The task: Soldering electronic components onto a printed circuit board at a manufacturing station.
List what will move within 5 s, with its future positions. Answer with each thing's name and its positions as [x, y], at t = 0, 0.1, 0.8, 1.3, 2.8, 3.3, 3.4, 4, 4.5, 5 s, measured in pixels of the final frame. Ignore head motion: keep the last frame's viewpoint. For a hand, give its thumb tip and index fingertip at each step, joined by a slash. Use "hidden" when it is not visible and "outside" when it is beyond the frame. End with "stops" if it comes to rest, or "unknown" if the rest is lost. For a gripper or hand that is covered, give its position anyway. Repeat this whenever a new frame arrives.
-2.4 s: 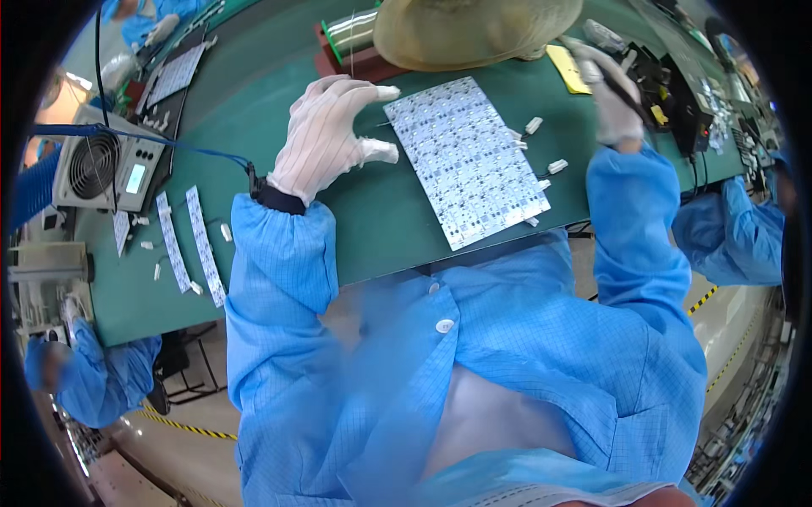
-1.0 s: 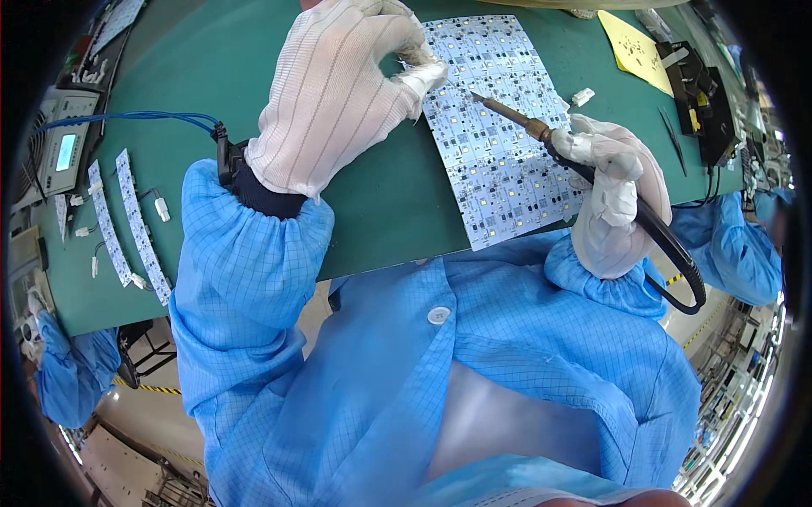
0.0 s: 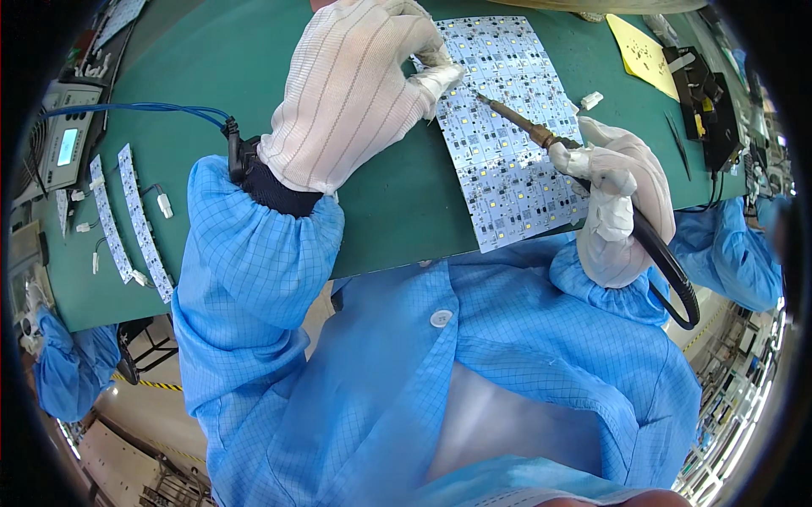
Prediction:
soldering iron with black handle: [571, 155] [570, 153] [574, 147] [565, 146] [567, 146] [567, 145] [565, 146] [640, 110] [680, 127] [626, 146]
thin solder wire: [467, 85] [470, 85] [470, 80] [464, 79] [461, 82] [465, 82] [461, 84] [408, 118] [411, 79] [421, 84]
left hand: [443, 80]/[430, 65] [440, 80]/[429, 64] [439, 77]/[424, 62] [437, 79]/[421, 62] [434, 82]/[413, 67] [440, 80]/[420, 66] [434, 84]/[415, 67] [395, 121]/[379, 108] [398, 79]/[382, 72] [410, 89]/[401, 83]
right hand: [613, 196]/[581, 161] [612, 191]/[581, 160] [603, 178]/[560, 152] [580, 165]/[530, 149] [560, 154]/[511, 144] [602, 185]/[555, 150] [605, 188]/[560, 146] [663, 115]/[653, 97] [681, 148]/[680, 127] [653, 143]/[633, 131]

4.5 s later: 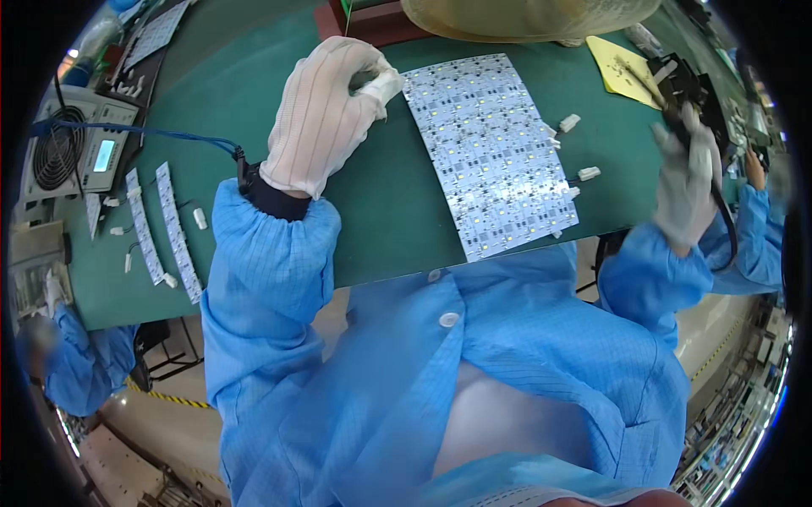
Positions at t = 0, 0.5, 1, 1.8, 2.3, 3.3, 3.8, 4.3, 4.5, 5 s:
soldering iron with black handle: [676, 123] [622, 144] [640, 192] [628, 195] [627, 198] [636, 167] [625, 201] [616, 194] [621, 175] [722, 229]
white LED circuit board panel: [488, 155] [488, 155] [488, 155] [488, 155] [488, 155] [510, 191] [514, 200] [515, 198] [503, 180] [493, 167]
thin solder wire: [406, 81] [416, 86] [406, 82] [460, 126] [467, 129] [439, 110] [434, 100] [439, 101] [420, 92] [415, 125]
left hand: [394, 82]/[377, 75] [406, 91]/[397, 86] [385, 102]/[380, 86] [428, 134]/[413, 116] [434, 138]/[427, 120] [434, 118]/[419, 101] [428, 105]/[404, 93] [425, 113]/[420, 96] [411, 102]/[405, 88] [397, 121]/[393, 111]
right hand: [678, 144]/[676, 123] [649, 140]/[629, 128] [672, 212]/[650, 182] [680, 208]/[638, 180] [677, 207]/[634, 180] [675, 220]/[644, 164] [650, 263]/[627, 191] [660, 256]/[625, 168] [648, 221]/[616, 143] [734, 254]/[724, 211]

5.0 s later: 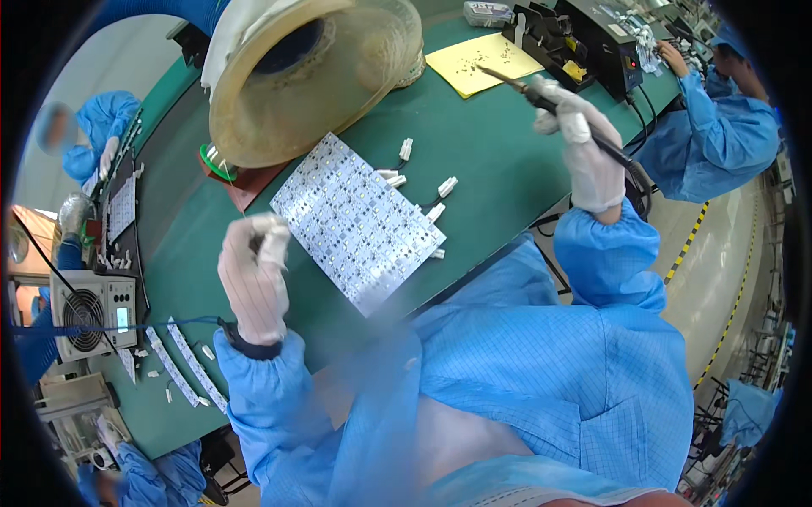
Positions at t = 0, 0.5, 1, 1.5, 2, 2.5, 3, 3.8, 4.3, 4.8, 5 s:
soldering iron with black handle: [548, 104] [559, 86] [542, 91] [532, 83] [526, 83] [524, 84] [524, 86] [540, 89] [532, 88] [519, 80] [519, 81]
thin solder wire: [288, 226] [311, 230] [299, 242] [299, 243] [299, 243] [300, 242] stops
left hand: [275, 229]/[274, 225] [303, 238]/[298, 235] [295, 242]/[282, 245] [294, 248]/[284, 245] [294, 248]/[284, 245] [296, 248]/[285, 243] [297, 247]/[285, 244] stops
right hand: [571, 106]/[544, 91] [590, 66]/[558, 75] [560, 77]/[544, 83] [543, 72]/[536, 75] [534, 75]/[530, 76] [529, 75]/[527, 78] [526, 81]/[529, 78] [567, 69]/[551, 78] [553, 76]/[542, 81] [536, 70]/[527, 73] [534, 71]/[524, 73]

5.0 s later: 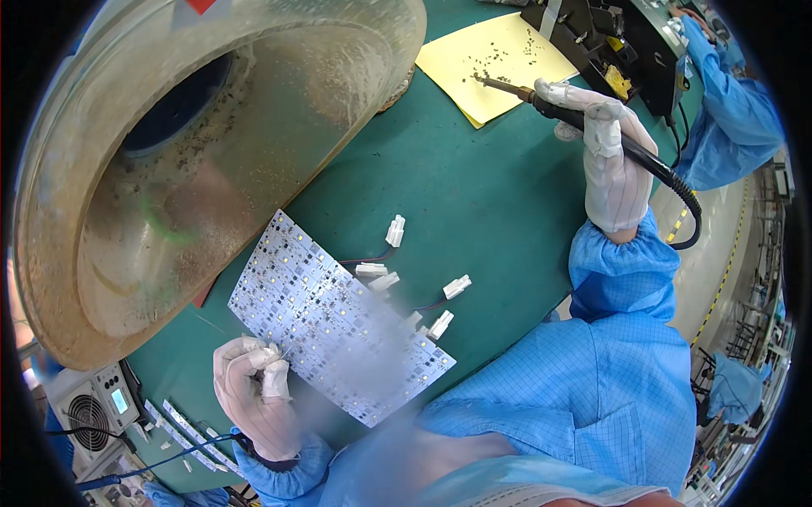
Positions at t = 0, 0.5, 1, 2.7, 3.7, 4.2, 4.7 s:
soldering iron with black handle: [562, 112] [567, 110] [561, 111] [598, 239] [540, 315] stops
thin solder wire: [283, 351] [286, 351] [287, 351] [314, 337] [380, 331] stops
left hand: [279, 359]/[267, 356] [279, 359]/[266, 356] [280, 359]/[267, 356] [303, 351]/[290, 350] [365, 334]/[344, 332] stops
right hand: [594, 108]/[568, 94] [601, 103]/[579, 92] [590, 104]/[569, 92] [621, 231]/[620, 208] [603, 312]/[545, 281] [589, 313]/[543, 282] [584, 327]/[556, 285]

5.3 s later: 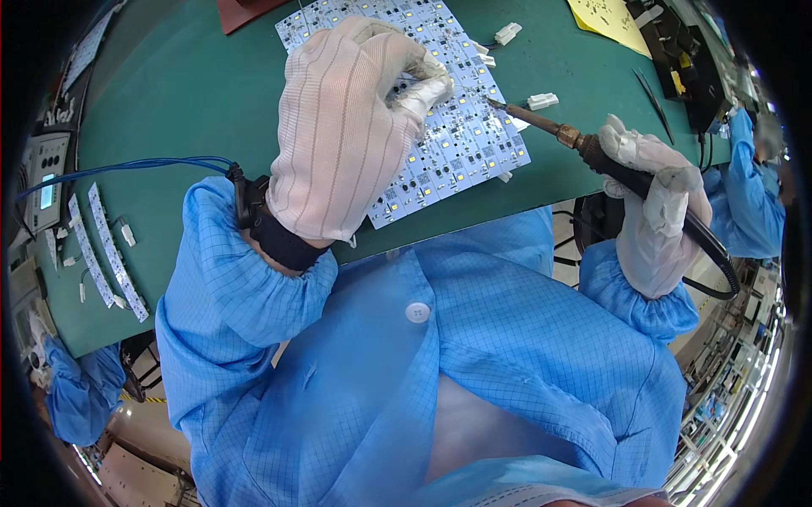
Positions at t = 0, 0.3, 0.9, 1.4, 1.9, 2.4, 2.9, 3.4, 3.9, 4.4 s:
thin solder wire: [459, 91] [458, 92] [469, 99] [473, 102] [473, 95] [474, 96] [469, 92] [474, 94] stops
left hand: [436, 92]/[421, 73] [430, 91]/[420, 74] [437, 99]/[429, 79] [444, 105]/[434, 83] [441, 96]/[437, 77] stops
right hand: [668, 179]/[628, 149] [669, 189]/[625, 152] [658, 204]/[632, 159] [670, 206]/[629, 147] [681, 195]/[629, 154] [681, 201]/[624, 151] [676, 200]/[624, 146] [686, 205]/[621, 134] [681, 200]/[625, 138] [675, 198]/[627, 143]

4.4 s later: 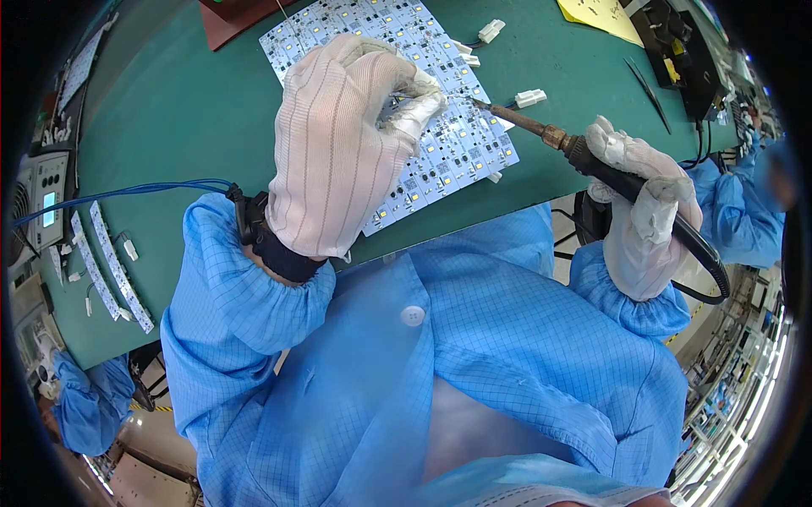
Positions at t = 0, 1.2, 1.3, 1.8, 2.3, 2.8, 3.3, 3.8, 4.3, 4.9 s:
soldering iron with black handle: [590, 161] outside outside [635, 121] [617, 109] [611, 106] [658, 41] [646, 30] stops
thin solder wire: [452, 99] [394, 88] [390, 72] [387, 79] [415, 80] [420, 79] [378, 80] [352, 86] stops
left hand: [422, 105]/[413, 85] [367, 87]/[361, 69] [361, 81]/[355, 64] [352, 78]/[342, 64] [380, 94]/[370, 76] [384, 93]/[374, 72] [351, 85]/[341, 70] [325, 91]/[319, 75] [338, 94]/[324, 73] [330, 92]/[320, 74]
right hand: [666, 198]/[615, 141] outside outside [672, 113]/[642, 93] [663, 98]/[623, 75] [663, 96]/[622, 75] [668, 46]/[675, 19] [653, 33]/[658, 5] [665, 21]/[642, 15] [661, 21]/[641, 14]

